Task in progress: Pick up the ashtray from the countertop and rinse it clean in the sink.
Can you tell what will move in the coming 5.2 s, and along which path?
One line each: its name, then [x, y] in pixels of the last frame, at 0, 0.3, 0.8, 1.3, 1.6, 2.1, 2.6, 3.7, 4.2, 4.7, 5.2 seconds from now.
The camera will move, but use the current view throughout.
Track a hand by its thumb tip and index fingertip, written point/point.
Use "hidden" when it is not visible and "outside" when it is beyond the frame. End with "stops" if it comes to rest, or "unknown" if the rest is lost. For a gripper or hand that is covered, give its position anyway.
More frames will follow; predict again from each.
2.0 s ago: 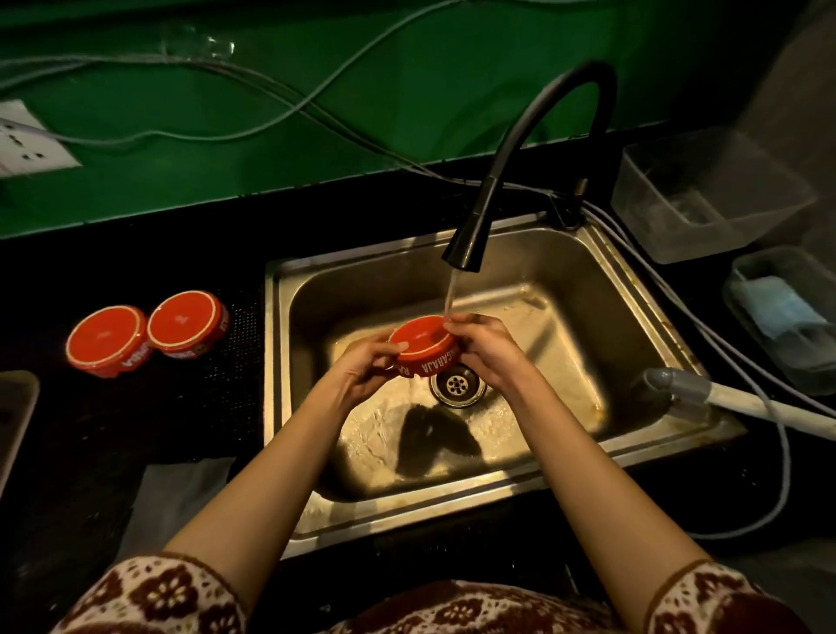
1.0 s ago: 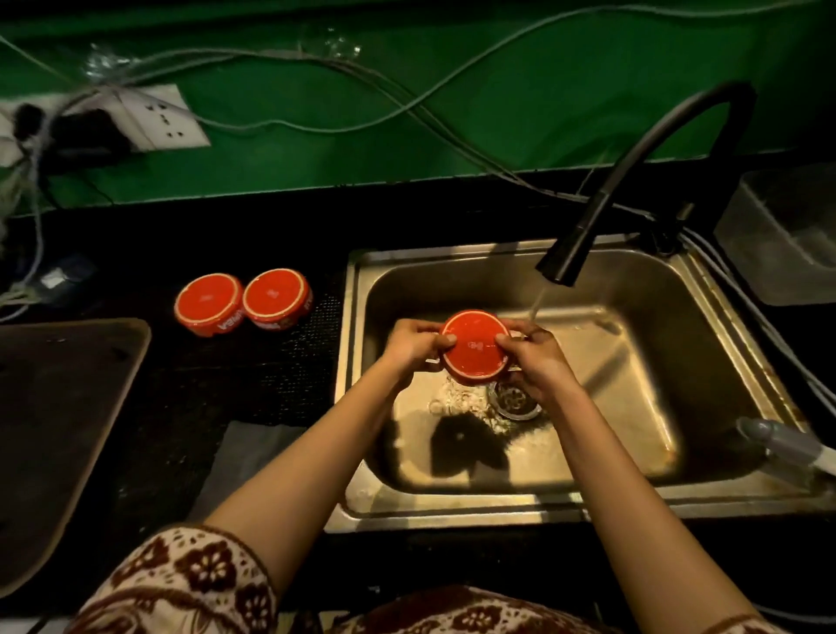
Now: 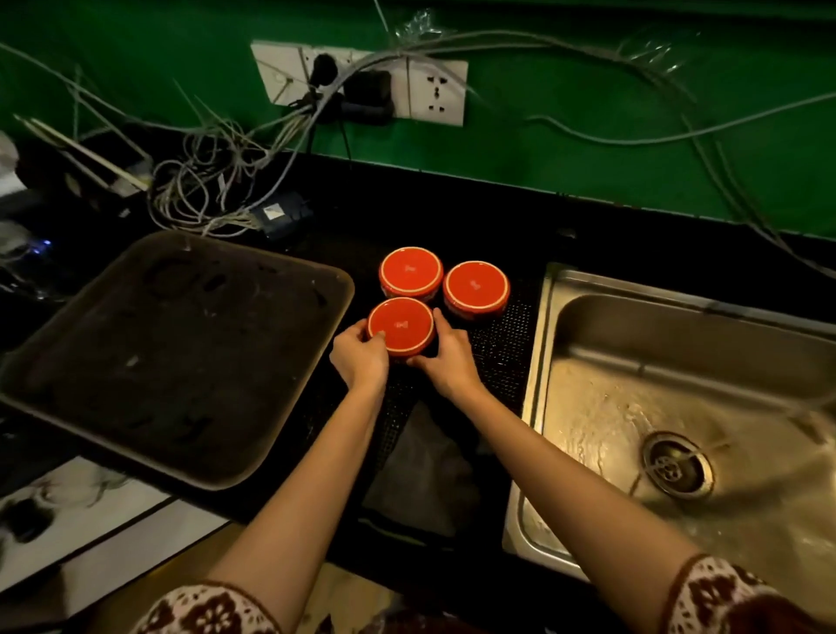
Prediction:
red round ashtray: [401, 327] [389, 318] [381, 321] stops
red round ashtray: hidden hidden outside outside outside outside outside [710, 454] [738, 446] [723, 438] [720, 440]
left hand: [376, 330]/[362, 321] [373, 329]/[358, 304] [582, 198]/[595, 159] outside outside outside outside [671, 460]/[673, 429] [715, 435]/[722, 404] [688, 452]/[692, 426] [706, 418]/[706, 394]
right hand: [407, 357]/[439, 306] [389, 350]/[425, 310] [616, 212]/[629, 195] outside outside outside outside [749, 492]/[755, 460] [753, 488]/[755, 456] [766, 446]/[770, 426] [740, 480]/[737, 456]

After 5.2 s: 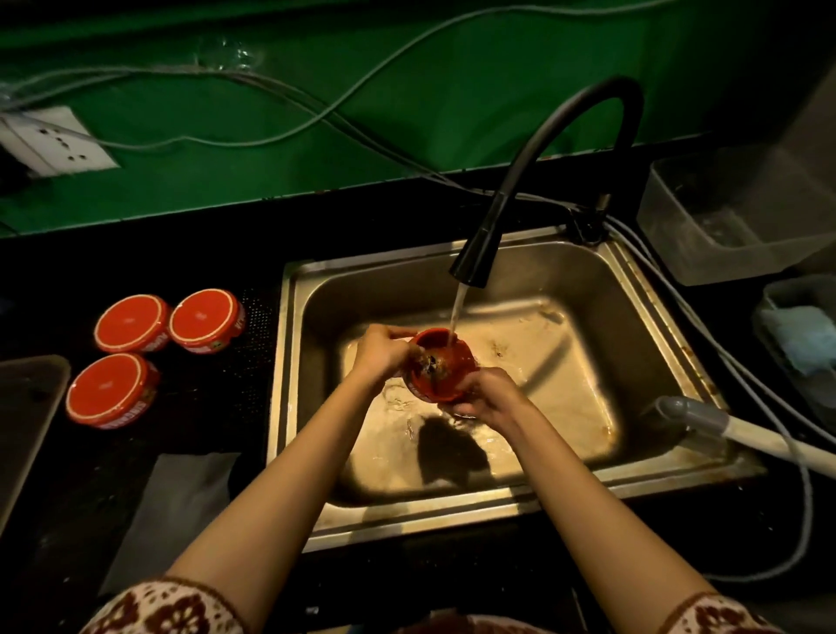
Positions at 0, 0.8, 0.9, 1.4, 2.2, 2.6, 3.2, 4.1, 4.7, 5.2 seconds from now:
red round ashtray: [439, 365] [461, 360] [458, 363] [422, 368] [425, 360] [433, 363] [442, 366] [450, 361] [421, 369] [456, 362]
left hand: [414, 354]/[416, 332] [441, 345]/[443, 333] [446, 339]/[446, 334] [397, 386]/[410, 364] [397, 346]/[411, 367] [412, 374]/[419, 369] [425, 379]/[430, 350] [431, 374]/[437, 332] [405, 372]/[406, 362] [439, 373]/[442, 337]
right hand: [458, 391]/[451, 373] [486, 380]/[482, 361] [478, 385]/[473, 374] [442, 368]/[449, 355] [450, 374]/[449, 345] [468, 375]/[446, 333] [464, 357]/[463, 344] [473, 374]/[475, 338] [441, 361]/[444, 340] [487, 384]/[482, 347]

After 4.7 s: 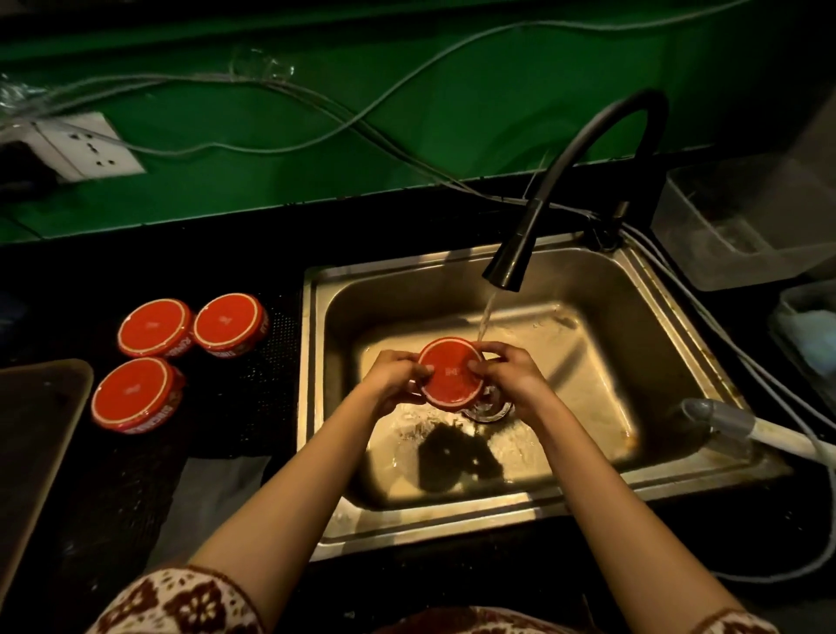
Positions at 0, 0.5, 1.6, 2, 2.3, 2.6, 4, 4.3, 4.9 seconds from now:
red round ashtray: [451, 373] [486, 364] [220, 387] [211, 385] stops
red round ashtray: hidden hidden hidden hidden hidden outside outside outside [409, 316]
left hand: [432, 376]/[432, 365] [467, 376]/[468, 341] [218, 403]/[192, 394] [216, 401]/[179, 397] [218, 397]/[169, 391] [251, 317]/[219, 291] outside outside [384, 304]/[391, 289]
right hand: [468, 365]/[470, 344] [515, 387]/[508, 351] [230, 366]/[239, 366] [229, 360]/[242, 356] [231, 353]/[252, 334] [279, 306]/[273, 293] outside outside [433, 338]/[433, 328]

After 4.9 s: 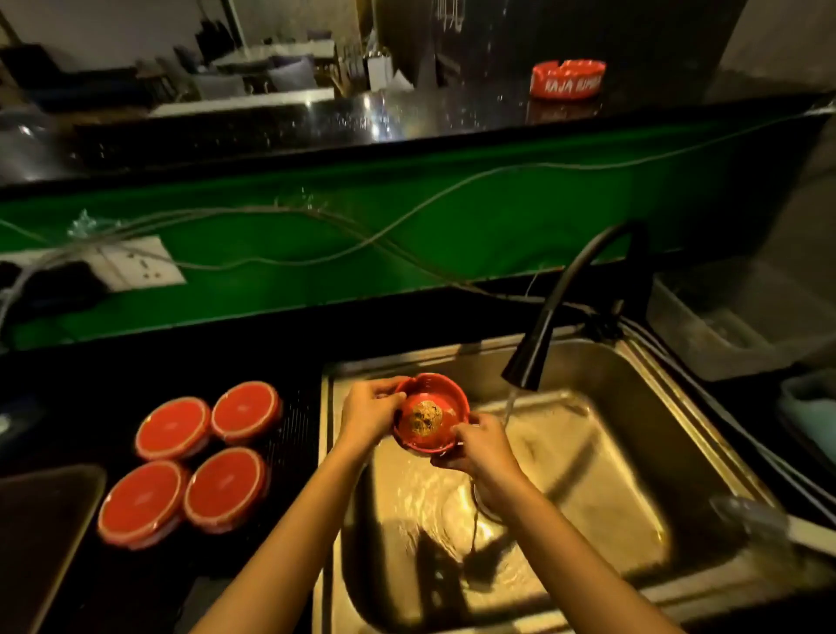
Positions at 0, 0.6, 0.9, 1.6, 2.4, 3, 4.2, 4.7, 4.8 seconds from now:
red round ashtray: [430, 413] [500, 466] [503, 454] [504, 463] [502, 453] [500, 456] [488, 461] [496, 459] [495, 459]
left hand: [405, 402]/[411, 385] [469, 485]/[475, 463] [479, 442]/[478, 430] [472, 463]/[471, 442] [470, 458]/[475, 437] [465, 445]/[466, 447] [454, 434]/[458, 464] [467, 469]/[472, 450] [469, 474]/[473, 449]
right hand: [454, 435]/[453, 424] [524, 466]/[520, 444] [523, 474]/[518, 459] [528, 479]/[524, 461] [523, 453]/[521, 435] [517, 452]/[519, 456] [512, 469]/[504, 437] [527, 471]/[508, 433] [523, 460]/[511, 439]

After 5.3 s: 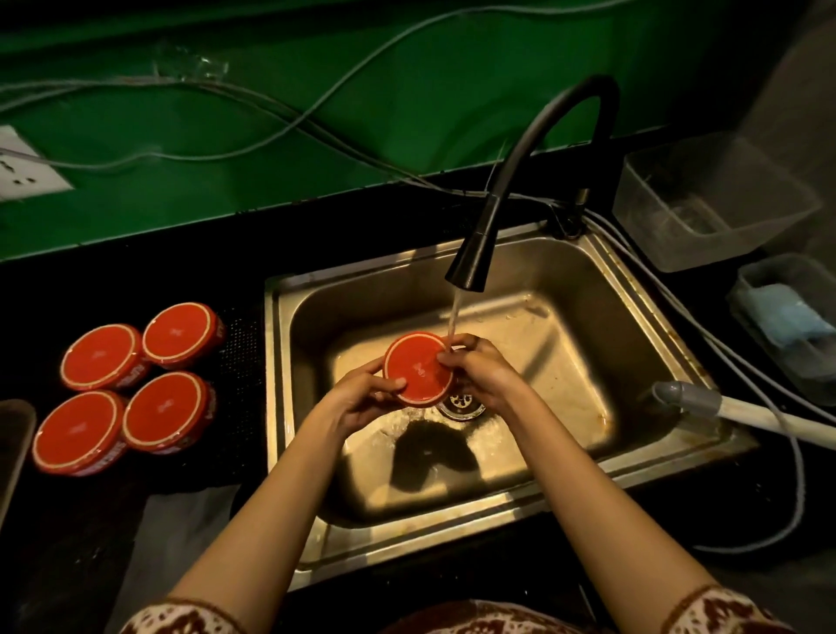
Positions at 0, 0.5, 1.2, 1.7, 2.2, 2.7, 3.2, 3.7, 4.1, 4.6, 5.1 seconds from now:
red round ashtray: [419, 369] [460, 376] [293, 358] [243, 353] [225, 339] [215, 339] [206, 338] stops
red round ashtray: hidden hidden hidden hidden hidden hidden outside outside outside outside [381, 151]
red round ashtray: [182, 335] [182, 335] [182, 335] [179, 330] [164, 317] [149, 316] stops
left hand: [407, 389]/[410, 358] [441, 386]/[441, 358] [242, 374]/[240, 360] [183, 365]/[177, 328] [172, 341]/[161, 308] [146, 337]/[140, 310] [349, 98]/[356, 49] outside outside outside [371, 172]/[335, 122]
right hand: [436, 358]/[440, 346] [474, 368]/[471, 360] [308, 350]/[314, 345] [252, 341]/[262, 343] [227, 322]/[245, 331] [227, 332]/[245, 327] [380, 96]/[388, 83] outside outside outside [418, 161]/[418, 131]

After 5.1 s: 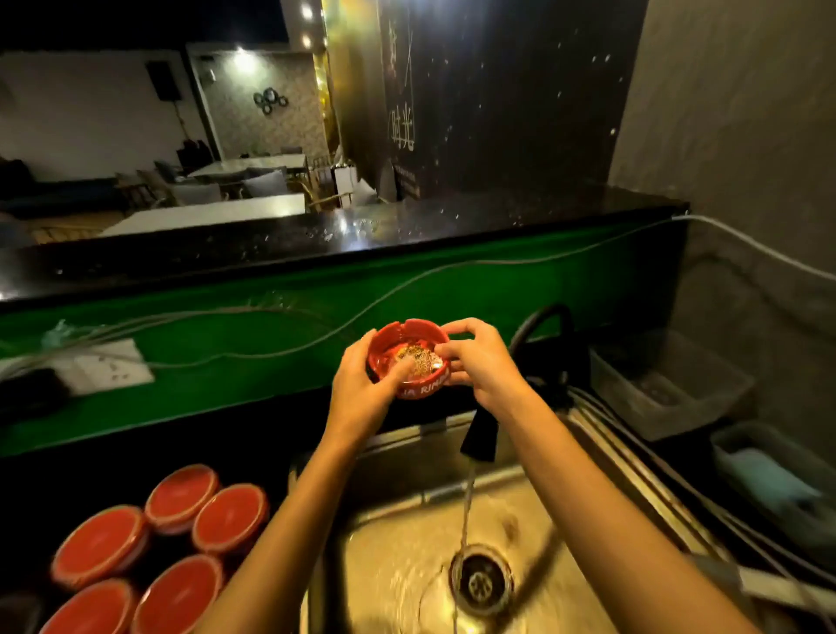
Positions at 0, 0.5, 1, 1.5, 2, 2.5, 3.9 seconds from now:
red round ashtray: [409, 358] [416, 570] [483, 560] [451, 550] [465, 564] [469, 531] [477, 549]
left hand: [404, 374]/[378, 341] [389, 582]/[390, 555] [463, 573]/[471, 553] [433, 574]/[435, 557] [442, 559]/[441, 533] [440, 552]/[446, 513] [455, 533]/[454, 532]
right hand: [436, 364]/[435, 345] [446, 580]/[439, 552] [518, 571]/[506, 538] [467, 531]/[476, 529] [493, 585]/[481, 570] [494, 545]/[492, 515] [498, 548]/[495, 553]

